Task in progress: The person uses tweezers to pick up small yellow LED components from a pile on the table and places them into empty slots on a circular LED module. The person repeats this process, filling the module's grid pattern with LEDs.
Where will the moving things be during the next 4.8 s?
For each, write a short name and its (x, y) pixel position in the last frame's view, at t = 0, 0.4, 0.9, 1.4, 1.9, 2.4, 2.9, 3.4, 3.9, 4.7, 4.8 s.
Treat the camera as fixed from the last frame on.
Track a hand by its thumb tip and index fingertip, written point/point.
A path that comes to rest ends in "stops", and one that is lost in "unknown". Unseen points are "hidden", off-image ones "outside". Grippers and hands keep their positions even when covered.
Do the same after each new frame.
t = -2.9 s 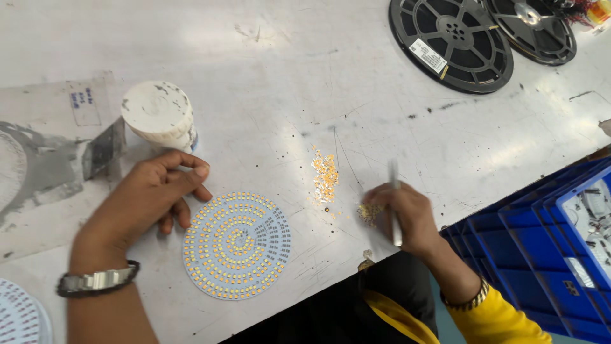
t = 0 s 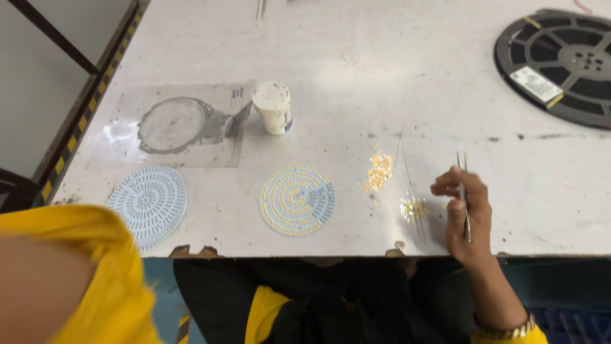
metal tweezers: (464, 199) (478, 193) (503, 242) (487, 290) (468, 295) (453, 296) (468, 290) (470, 292) (389, 294) (473, 272) (486, 273)
round LED board with yellow chips: (297, 200) (297, 200) (297, 200) (325, 216) (325, 218) (325, 225) stops
tiny yellow LED chip: hidden hidden hidden hidden hidden hidden (418, 255) (419, 255) (351, 255) hidden hidden
left hand: outside/(58, 17) (227, 158)/(236, 163) (294, 126)/(295, 144) (317, 136)/(332, 157) (311, 146)/(328, 165) (299, 151)/(316, 173) (288, 157)/(300, 179) (290, 150)/(309, 171) (314, 146)/(326, 169) (310, 153)/(325, 173) (309, 153)/(322, 174)
right hand: (454, 202)/(454, 168) (469, 193)/(478, 156) (489, 229)/(484, 205) (459, 281)/(448, 267) (446, 293)/(445, 280) (434, 289)/(440, 282) (444, 279)/(452, 273) (445, 281)/(454, 275) (371, 281)/(378, 272) (451, 254)/(457, 252) (466, 253)/(474, 252)

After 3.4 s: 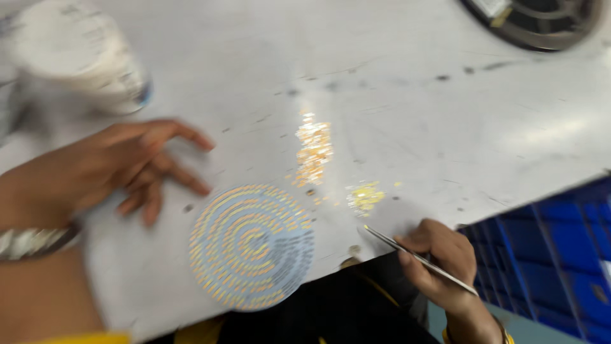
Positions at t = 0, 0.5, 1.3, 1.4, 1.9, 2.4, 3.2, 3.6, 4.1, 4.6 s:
metal tweezers: (421, 260) (341, 288) (421, 234) (431, 231) (405, 253) (392, 255) (391, 247) (346, 273) (342, 275) (393, 248)
tiny yellow LED chip: (365, 226) (289, 248) hidden hidden hidden hidden hidden hidden hidden hidden
left hand: (158, 135)/(208, 148) (200, 124)/(232, 143) (196, 137)/(231, 150) (194, 136)/(228, 151) (196, 138)/(229, 152) (190, 143)/(230, 153) (202, 139)/(232, 150) (206, 134)/(235, 147) (199, 137)/(233, 150) (199, 144)/(228, 154)
right hand: (395, 252)/(403, 243) (318, 275)/(325, 266) (398, 218)/(403, 214) (411, 213)/(418, 210) (379, 239)/(388, 235) (368, 243)/(377, 236) (368, 238)/(375, 230) (325, 267)/(329, 258) (321, 271)/(322, 259) (370, 244)/(376, 233)

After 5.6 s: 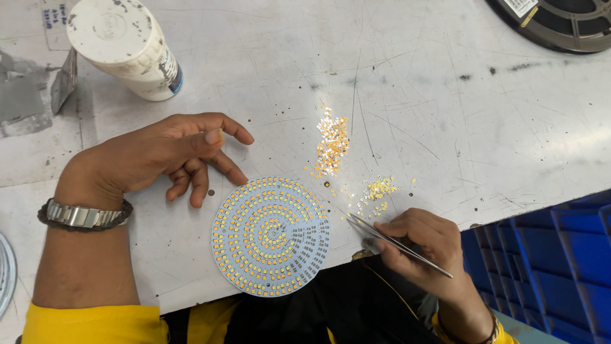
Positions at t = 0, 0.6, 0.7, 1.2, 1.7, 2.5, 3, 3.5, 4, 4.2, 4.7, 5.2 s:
metal tweezers: (400, 246) (358, 261) (360, 259) (359, 254) (399, 241) (394, 239) (402, 233) (364, 254) (383, 249) (436, 232) (412, 246) (414, 243)
left hand: (227, 131)/(251, 141) (236, 126)/(253, 139) (236, 125)/(254, 141) (233, 126)/(255, 139) (231, 132)/(252, 141) (233, 131)/(254, 141) (239, 128)/(258, 138) (250, 136)/(268, 140) (242, 135)/(267, 143) (243, 138)/(260, 145) (240, 141)/(258, 147) (242, 143)/(260, 146)
right hand: (379, 240)/(386, 229) (334, 258)/(339, 246) (335, 256)/(340, 245) (339, 256)/(341, 241) (378, 241)/(382, 228) (371, 237)/(378, 224) (378, 230)/(381, 218) (340, 256)/(343, 243) (361, 247)/(361, 235) (408, 223)/(413, 218) (389, 241)/(395, 234) (391, 238)/(399, 231)

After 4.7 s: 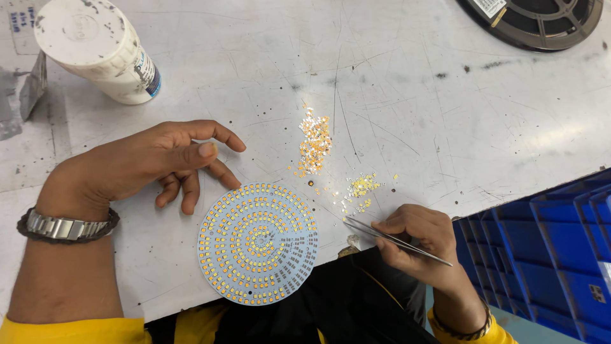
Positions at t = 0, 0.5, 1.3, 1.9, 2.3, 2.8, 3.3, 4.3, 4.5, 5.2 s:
metal tweezers: (398, 241) (400, 238) (351, 253) (396, 225) (382, 220) (379, 225) (381, 243) (372, 281) (377, 225) (425, 217)
left hand: (222, 142)/(242, 149) (224, 145)/(244, 148) (244, 146)/(258, 146) (228, 147)/(247, 154) (225, 150)/(247, 154) (226, 151)/(245, 155) (231, 146)/(249, 153) (227, 143)/(250, 153) (226, 148)/(246, 157) (223, 155)/(240, 160)
right hand: (376, 238)/(381, 230) (378, 234)/(384, 227) (327, 257)/(328, 245) (376, 217)/(377, 210) (362, 216)/(365, 205) (359, 222)/(362, 209) (357, 236)/(360, 227) (339, 258)/(346, 252) (358, 217)/(363, 208) (417, 210)/(408, 211)

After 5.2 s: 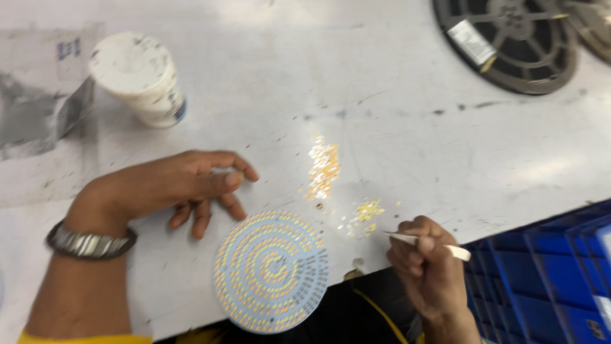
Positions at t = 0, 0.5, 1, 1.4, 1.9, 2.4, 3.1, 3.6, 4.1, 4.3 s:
metal tweezers: (427, 245) (414, 242) (382, 258) (384, 259) (371, 301) (359, 300) (380, 241) (383, 248) (363, 296) (362, 297)
left hand: (238, 177)/(250, 183) (243, 172)/(252, 177) (248, 172)/(259, 175) (247, 173)/(258, 175) (250, 167)/(257, 174) (248, 169)/(259, 174) (258, 192)/(271, 179) (255, 185)/(272, 178) stops
right hand: (419, 237)/(410, 239) (401, 237)/(394, 236) (361, 252)/(366, 241) (361, 251)/(367, 241) (347, 287)/(353, 280) (335, 294)/(340, 283) (362, 236)/(364, 224) (361, 245)/(365, 236) (342, 295)/(345, 284) (337, 295)/(342, 284)

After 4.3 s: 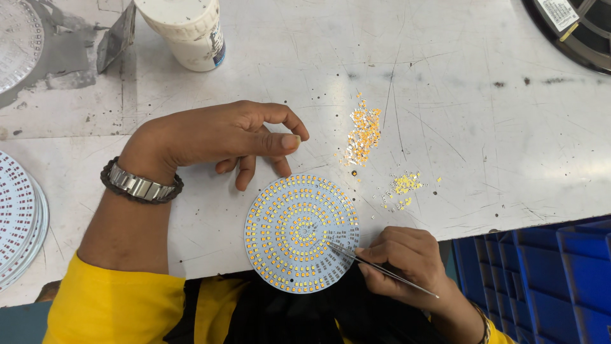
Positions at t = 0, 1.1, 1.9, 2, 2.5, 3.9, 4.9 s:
metal tweezers: (384, 270) (400, 214) (395, 264) (388, 259) (387, 257) (408, 220) (390, 239)
right hand: (359, 265)/(365, 256) (378, 209)/(385, 195) (369, 261)/(375, 250) (365, 259)/(367, 248) (366, 255)/(369, 242) (387, 213)/(392, 200) (370, 248)/(367, 233)

